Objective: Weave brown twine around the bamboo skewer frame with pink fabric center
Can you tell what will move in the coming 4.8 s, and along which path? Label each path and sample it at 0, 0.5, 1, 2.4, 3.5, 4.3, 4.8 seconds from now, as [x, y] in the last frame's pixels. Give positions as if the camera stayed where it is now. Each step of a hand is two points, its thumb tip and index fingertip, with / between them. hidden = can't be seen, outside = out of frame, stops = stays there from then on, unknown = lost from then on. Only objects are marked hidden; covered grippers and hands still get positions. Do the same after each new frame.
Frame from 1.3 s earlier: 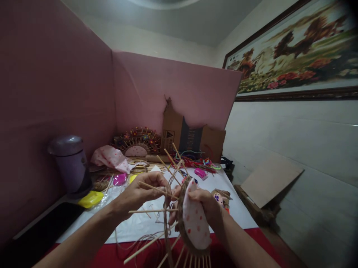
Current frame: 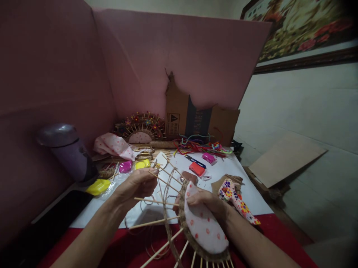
brown twine: [150, 214] [139, 203] [145, 196] [151, 199] [147, 199] [145, 202] [145, 203]
left hand: [158, 173]/[151, 181] [155, 169]/[150, 174] [165, 164]/[159, 164] [163, 176]/[164, 176] [165, 174]/[164, 177] [151, 167]/[158, 167] [152, 174]/[154, 171]
right hand: [191, 203]/[178, 204] [186, 206]/[176, 204] [186, 209]/[180, 206] [191, 202]/[176, 200] [186, 211]/[184, 207] [192, 210]/[177, 207] [189, 210]/[183, 208]

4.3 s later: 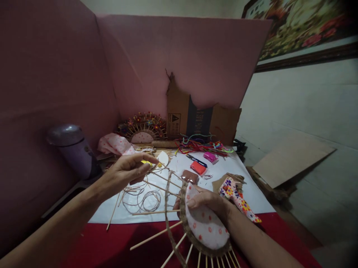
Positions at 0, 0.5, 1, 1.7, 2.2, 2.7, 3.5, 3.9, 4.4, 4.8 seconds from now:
brown twine: [145, 197] [146, 198] [146, 198] [147, 198] [145, 198] [148, 199] [145, 206] [149, 210] stops
left hand: [151, 165]/[158, 164] [152, 171]/[154, 169] [152, 165]/[152, 167] [168, 161]/[171, 163] [165, 165]/[164, 165] [167, 173]/[168, 177] [153, 181]/[160, 180] [167, 191]/[170, 188] [161, 190]/[166, 188] [151, 187]/[155, 184]
right hand: [191, 206]/[177, 204] [188, 206]/[183, 204] [183, 209]/[185, 208] [183, 210]/[181, 206] [190, 214]/[187, 213] [185, 204]/[186, 201] [193, 205]/[190, 202] [192, 205]/[182, 201] [190, 203]/[183, 197] [191, 201]/[181, 196]

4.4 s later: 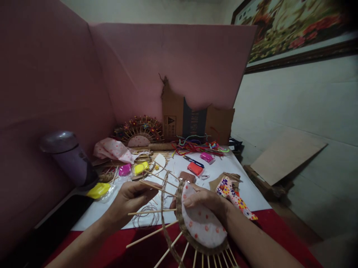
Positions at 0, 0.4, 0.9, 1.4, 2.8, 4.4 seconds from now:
left hand: [156, 193]/[161, 191] [146, 190]/[150, 187] [137, 183]/[143, 182] [137, 186]/[143, 180] unknown
right hand: [185, 204]/[179, 199] [187, 202]/[177, 198] [185, 203]/[180, 201] [183, 201]/[177, 201] [184, 196]/[176, 194] [191, 200]/[179, 199]

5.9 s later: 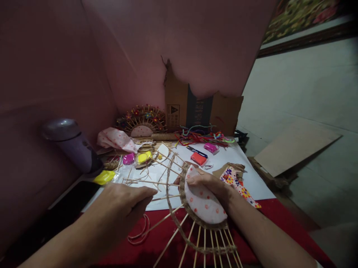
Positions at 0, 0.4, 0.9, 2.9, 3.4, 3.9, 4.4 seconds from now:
bamboo skewer frame with pink fabric center: [196, 205] [195, 204] [193, 203] [194, 206] [193, 205] [197, 204] [194, 195]
brown twine: [141, 229] [138, 182] [138, 182] [143, 229] [137, 182] [139, 228] [137, 215]
left hand: [147, 197]/[156, 199] [151, 207]/[166, 201] [152, 207]/[166, 202] [137, 204]/[160, 195] [148, 210]/[160, 200] [145, 204]/[165, 195] [167, 185]/[172, 180]
right hand: [188, 182]/[178, 181] [187, 180]/[179, 178] [185, 181]/[177, 179] [185, 184]/[178, 184] [186, 179]/[177, 178] [191, 176]/[180, 174] [195, 167]/[184, 165]

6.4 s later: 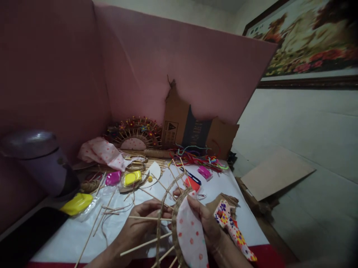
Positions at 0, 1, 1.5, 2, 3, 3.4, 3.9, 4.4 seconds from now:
bamboo skewer frame with pink fabric center: [180, 229] [179, 239] [180, 244] [179, 257] outside outside [179, 260] [179, 231]
brown twine: [115, 217] [116, 231] outside outside outside outside outside outside
left hand: [164, 214]/[164, 208] [165, 219]/[167, 216] [153, 214]/[159, 203] [145, 203]/[158, 203] [141, 201]/[156, 199] [141, 202]/[156, 200] [143, 200]/[154, 197] [148, 205]/[154, 193]
right hand: [188, 196]/[176, 192] [187, 200]/[174, 196] [186, 205]/[170, 200] [180, 215]/[164, 224] [177, 225]/[159, 229] [176, 227]/[159, 229] [181, 216]/[164, 214] [197, 193]/[185, 191]

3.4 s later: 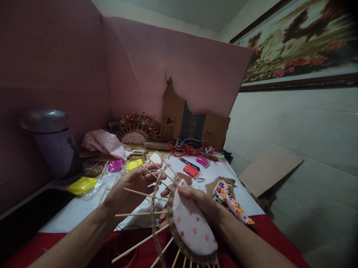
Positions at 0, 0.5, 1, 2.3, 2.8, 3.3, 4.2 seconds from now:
bamboo skewer frame with pink fabric center: [181, 222] [183, 217] [182, 199] [180, 203] [178, 204] [178, 205] [182, 208]
brown twine: [125, 242] [124, 245] [125, 245] [124, 249] [124, 249] [123, 250] [124, 252]
left hand: [146, 170]/[160, 167] [148, 170]/[158, 167] [152, 177]/[157, 168] [149, 167]/[160, 165] [151, 165]/[163, 163] [150, 167]/[162, 163] [162, 185]/[166, 173]
right hand: [179, 188]/[163, 195] [183, 181]/[167, 184] [196, 166]/[185, 165] [193, 167]/[183, 164] [191, 168]/[180, 165] [190, 169]/[179, 166] [191, 169]/[178, 168]

